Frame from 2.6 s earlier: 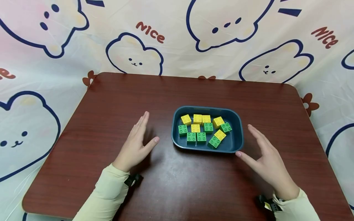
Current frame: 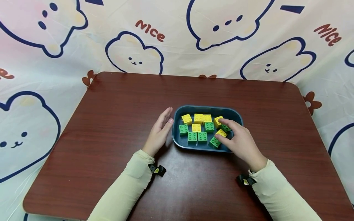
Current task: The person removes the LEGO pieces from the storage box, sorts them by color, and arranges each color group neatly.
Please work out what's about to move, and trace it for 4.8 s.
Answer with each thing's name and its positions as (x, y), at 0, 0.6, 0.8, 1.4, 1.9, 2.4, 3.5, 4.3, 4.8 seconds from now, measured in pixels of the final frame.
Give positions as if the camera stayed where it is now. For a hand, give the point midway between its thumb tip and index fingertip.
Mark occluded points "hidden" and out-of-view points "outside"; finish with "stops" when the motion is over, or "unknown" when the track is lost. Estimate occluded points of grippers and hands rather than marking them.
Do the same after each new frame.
right hand: (213, 128) (210, 126) stops

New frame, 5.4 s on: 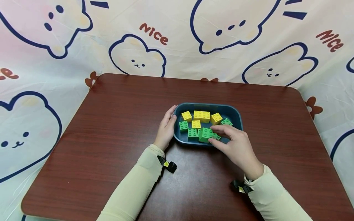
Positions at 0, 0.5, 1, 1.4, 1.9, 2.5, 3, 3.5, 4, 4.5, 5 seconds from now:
green square LEGO brick: (206, 135) (198, 146) (196, 150) (194, 152) (192, 153) (188, 155) stops
right hand: (206, 135) (197, 146) (194, 150) (192, 151) (190, 153) (187, 154) stops

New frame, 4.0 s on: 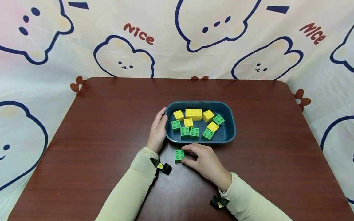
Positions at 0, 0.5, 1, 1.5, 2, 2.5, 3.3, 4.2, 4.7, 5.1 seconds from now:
right hand: (177, 155) (177, 156) (178, 155) (183, 151) (190, 138) (190, 133) stops

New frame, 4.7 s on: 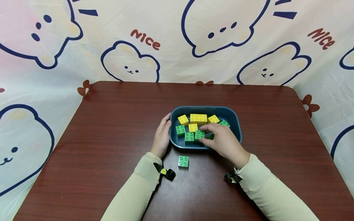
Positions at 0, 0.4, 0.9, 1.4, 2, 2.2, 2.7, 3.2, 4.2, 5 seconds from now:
right hand: (196, 136) (196, 135) (197, 139) (197, 144) (195, 141) (194, 140) (190, 139) (188, 138) stops

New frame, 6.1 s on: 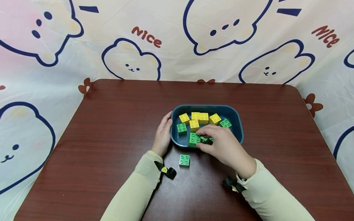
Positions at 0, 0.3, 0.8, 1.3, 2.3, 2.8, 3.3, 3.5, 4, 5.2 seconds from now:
green square LEGO brick: (194, 139) (195, 143) (195, 149) (196, 156) (196, 160) (195, 160) stops
right hand: (192, 141) (193, 145) (194, 151) (193, 158) (193, 162) (192, 160) (190, 160) (190, 160) (190, 161) (187, 144)

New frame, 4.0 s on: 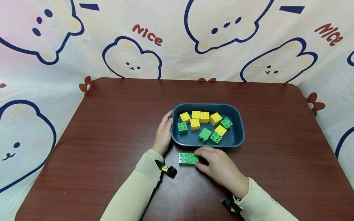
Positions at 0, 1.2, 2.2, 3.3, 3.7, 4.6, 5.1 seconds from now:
right hand: (191, 160) (188, 143) (183, 132) (180, 127) (179, 129) (180, 129) (184, 129)

